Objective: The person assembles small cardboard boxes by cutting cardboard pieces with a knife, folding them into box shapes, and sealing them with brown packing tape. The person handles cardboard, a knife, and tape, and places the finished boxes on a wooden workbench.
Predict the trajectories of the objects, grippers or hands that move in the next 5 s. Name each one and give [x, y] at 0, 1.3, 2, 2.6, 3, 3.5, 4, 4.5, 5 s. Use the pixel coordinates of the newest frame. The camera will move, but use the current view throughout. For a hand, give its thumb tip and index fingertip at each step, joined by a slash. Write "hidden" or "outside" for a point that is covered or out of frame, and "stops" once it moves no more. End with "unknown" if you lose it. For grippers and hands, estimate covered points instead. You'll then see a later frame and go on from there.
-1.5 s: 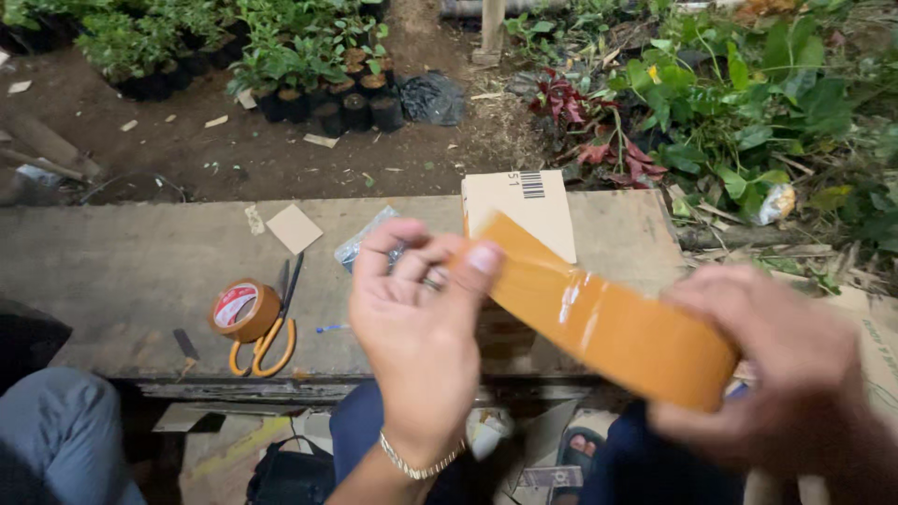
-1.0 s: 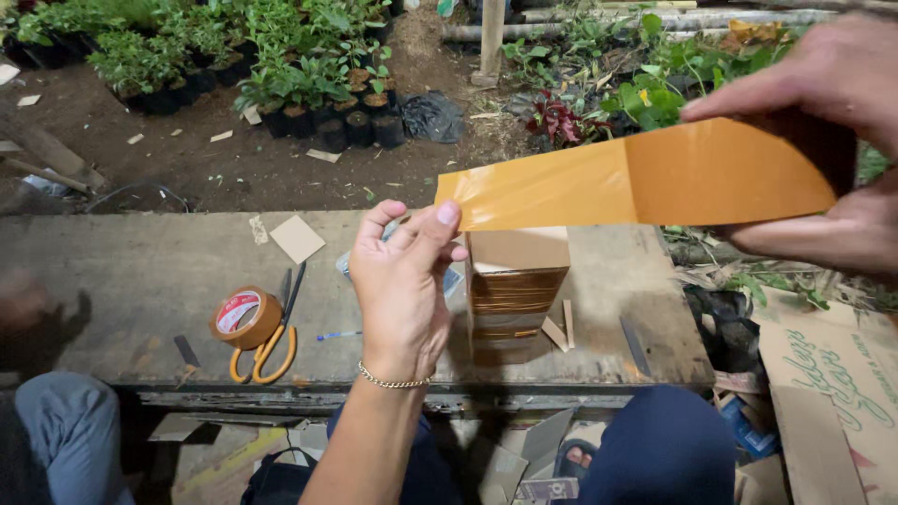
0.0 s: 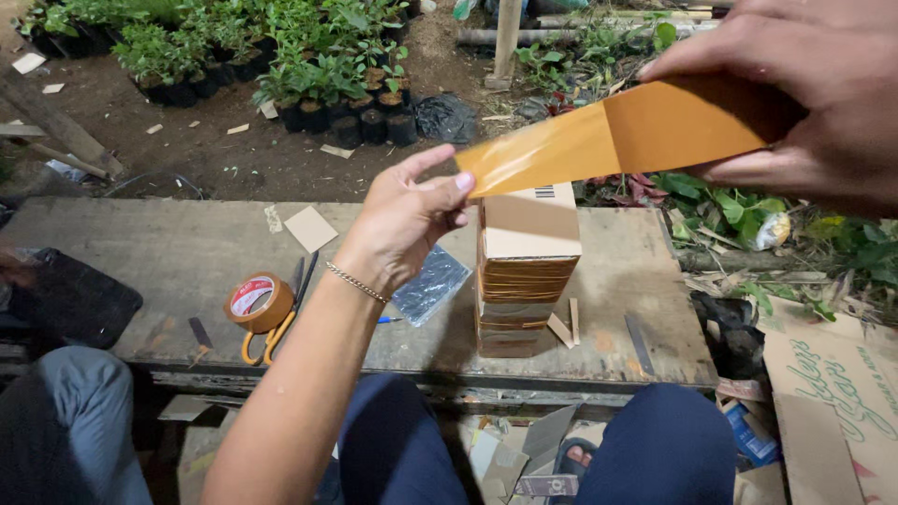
brown packing tape roll: [702, 123] [624, 157] [616, 160] [614, 159] [613, 162] [611, 161] [607, 168] [610, 166] [613, 156]
left hand: [467, 179]/[453, 147] [453, 193]/[443, 183] [451, 200]/[443, 189] [449, 203]/[443, 193] [458, 209]/[460, 203] [467, 216]/[458, 216] [424, 197]/[410, 183] [493, 230]/[445, 155] [600, 256]/[535, 86]
right hand: [698, 168]/[653, 65] [605, 183]/[603, 119] [595, 190]/[600, 126] [601, 186]/[595, 122] [602, 185]/[593, 125] [598, 184]/[596, 129] [596, 190]/[595, 137] [596, 187]/[596, 132] [595, 168]/[594, 106]

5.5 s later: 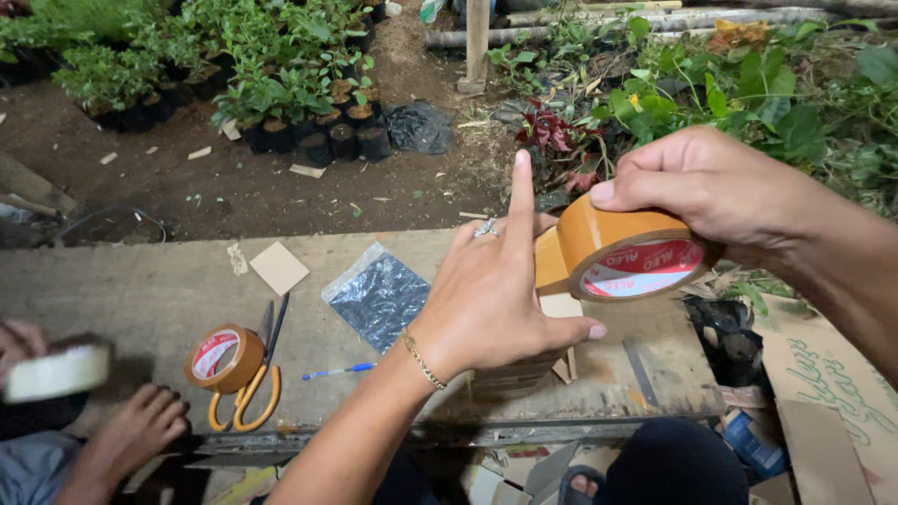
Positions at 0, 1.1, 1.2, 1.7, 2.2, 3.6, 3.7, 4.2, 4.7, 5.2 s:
brown packing tape roll: [634, 250] [618, 314] [614, 316] [528, 377] [510, 367] [513, 385] [512, 383] [509, 382] [513, 393] [516, 400]
small taped cardboard box: [540, 316] [544, 322] [523, 299] [510, 278] [500, 269] [511, 277] [507, 273] [499, 280] [497, 286] [504, 291]
left hand: [595, 337]/[506, 156] [586, 333]/[550, 228] [576, 323]/[554, 239] [472, 295]/[540, 259] [494, 283]/[521, 248] [560, 222]/[502, 202] [560, 224]/[503, 201] [585, 285]/[533, 247] [592, 308]/[546, 241] [588, 308]/[546, 245]
right hand: [605, 191]/[626, 220] [605, 277]/[621, 292] [606, 272]/[624, 289] [526, 354]/[514, 339] [517, 351]/[495, 334] [511, 355]/[496, 349] [509, 356]/[494, 350] [516, 364]/[507, 353] [508, 366]/[499, 360] [624, 353]/[635, 355]

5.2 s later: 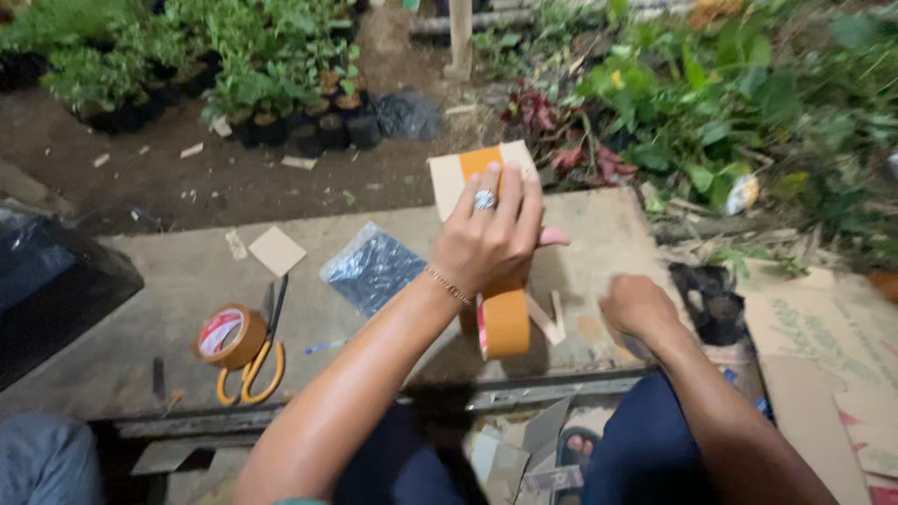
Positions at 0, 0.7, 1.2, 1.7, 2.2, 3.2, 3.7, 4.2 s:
brown packing tape roll: [504, 323] [501, 325] [509, 342] [508, 338] [501, 344] [486, 335] [504, 324] [494, 328]
thin metal knife blade: [619, 316] [620, 318] [566, 253] [509, 268] [529, 285] [557, 307] stops
left hand: [564, 234]/[523, 179] [480, 293]/[454, 277] [496, 297]/[507, 293] [494, 291]/[507, 289] [495, 290]/[509, 292] [486, 288]/[499, 277] [494, 290]/[501, 270] [490, 291]/[499, 277]
right hand: [608, 303]/[618, 304] [643, 336]/[645, 331] [604, 275]/[595, 256] [551, 295]/[523, 262] [573, 283]/[551, 261] [473, 246]/[477, 174] [481, 248]/[482, 174] [495, 250]/[488, 176]

